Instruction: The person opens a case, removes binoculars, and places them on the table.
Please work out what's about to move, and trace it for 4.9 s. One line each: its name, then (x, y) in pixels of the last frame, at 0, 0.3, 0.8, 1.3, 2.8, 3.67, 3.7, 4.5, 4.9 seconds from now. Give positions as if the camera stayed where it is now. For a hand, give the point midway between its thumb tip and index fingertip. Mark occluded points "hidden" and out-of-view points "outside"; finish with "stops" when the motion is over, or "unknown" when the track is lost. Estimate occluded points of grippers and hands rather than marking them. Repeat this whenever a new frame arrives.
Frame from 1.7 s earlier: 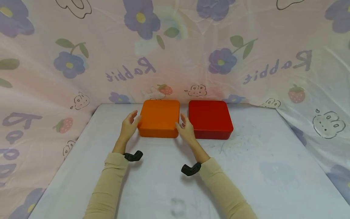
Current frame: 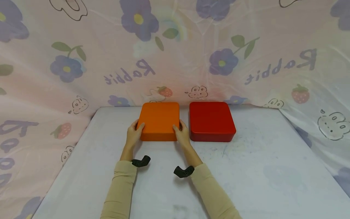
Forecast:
orange square lid: (159, 117) (159, 118) (159, 118) (159, 117) (158, 114) (158, 115) (158, 116) (155, 123) (150, 127)
left hand: (142, 121) (142, 121) (142, 121) (141, 121) (140, 117) (138, 119) (139, 119) (134, 125) (128, 127)
right hand: (178, 122) (179, 123) (179, 123) (178, 123) (179, 120) (180, 119) (180, 119) (177, 125) (173, 129)

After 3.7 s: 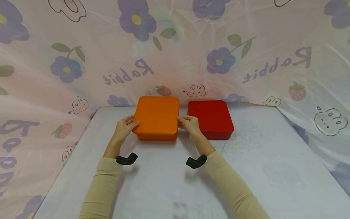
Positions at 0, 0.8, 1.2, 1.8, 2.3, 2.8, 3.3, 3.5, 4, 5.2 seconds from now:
orange square lid: (157, 115) (154, 121) (149, 125) (141, 132) (134, 138) (127, 144) (122, 148) (120, 150) (118, 153) (110, 160)
left hand: (138, 118) (134, 124) (127, 126) (120, 131) (111, 138) (104, 143) (99, 147) (98, 149) (95, 152) (88, 159)
right hand: (179, 117) (176, 123) (172, 128) (165, 135) (158, 142) (151, 148) (146, 153) (144, 156) (141, 159) (132, 165)

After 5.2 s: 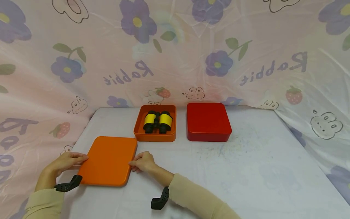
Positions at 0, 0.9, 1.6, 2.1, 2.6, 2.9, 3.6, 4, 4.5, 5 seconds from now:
left hand: (86, 159) (84, 160) (84, 160) (85, 160) (83, 159) (83, 158) (92, 147) (106, 140) (118, 132) (128, 127)
right hand: (130, 165) (125, 164) (125, 164) (125, 164) (125, 164) (126, 163) (133, 155) (136, 147) (141, 139) (151, 129)

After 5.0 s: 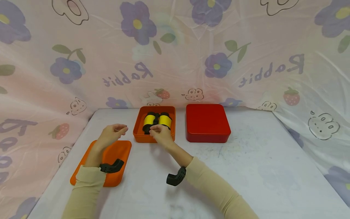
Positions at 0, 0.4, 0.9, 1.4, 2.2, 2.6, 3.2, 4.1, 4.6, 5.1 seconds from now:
left hand: (128, 128) (136, 123) (139, 118) (143, 116) (145, 114) (146, 117) (148, 120) (146, 118) (144, 115) (144, 115)
right hand: (151, 130) (159, 125) (165, 120) (168, 118) (168, 117) (167, 118) (167, 120) (166, 117) (168, 115) (170, 115)

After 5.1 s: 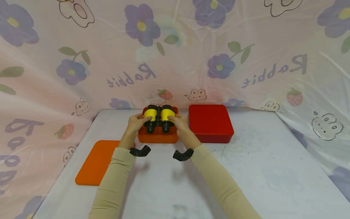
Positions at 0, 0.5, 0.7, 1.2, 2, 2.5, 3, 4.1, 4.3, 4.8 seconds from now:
yellow and black binoculars: (159, 117) (158, 118) (158, 119) (158, 123) (155, 131) (153, 134) (154, 139) (154, 156) (154, 158) (154, 161)
left hand: (147, 115) (147, 115) (147, 116) (146, 119) (142, 127) (141, 130) (141, 135) (142, 152) (143, 154) (143, 157)
right hand: (173, 116) (172, 117) (172, 118) (172, 121) (170, 128) (169, 132) (169, 137) (169, 154) (169, 155) (169, 159)

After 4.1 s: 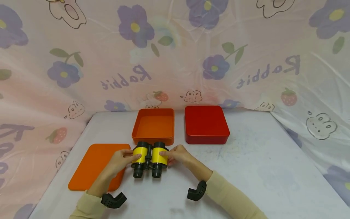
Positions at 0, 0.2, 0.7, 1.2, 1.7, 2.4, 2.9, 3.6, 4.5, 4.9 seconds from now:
left hand: (137, 155) (138, 157) (139, 160) (138, 161) (138, 161) (135, 155) (142, 148) (163, 136) (187, 127) (192, 125)
right hand: (165, 156) (165, 158) (166, 161) (165, 163) (166, 162) (168, 162) (170, 157) (182, 144) (207, 128) (219, 122)

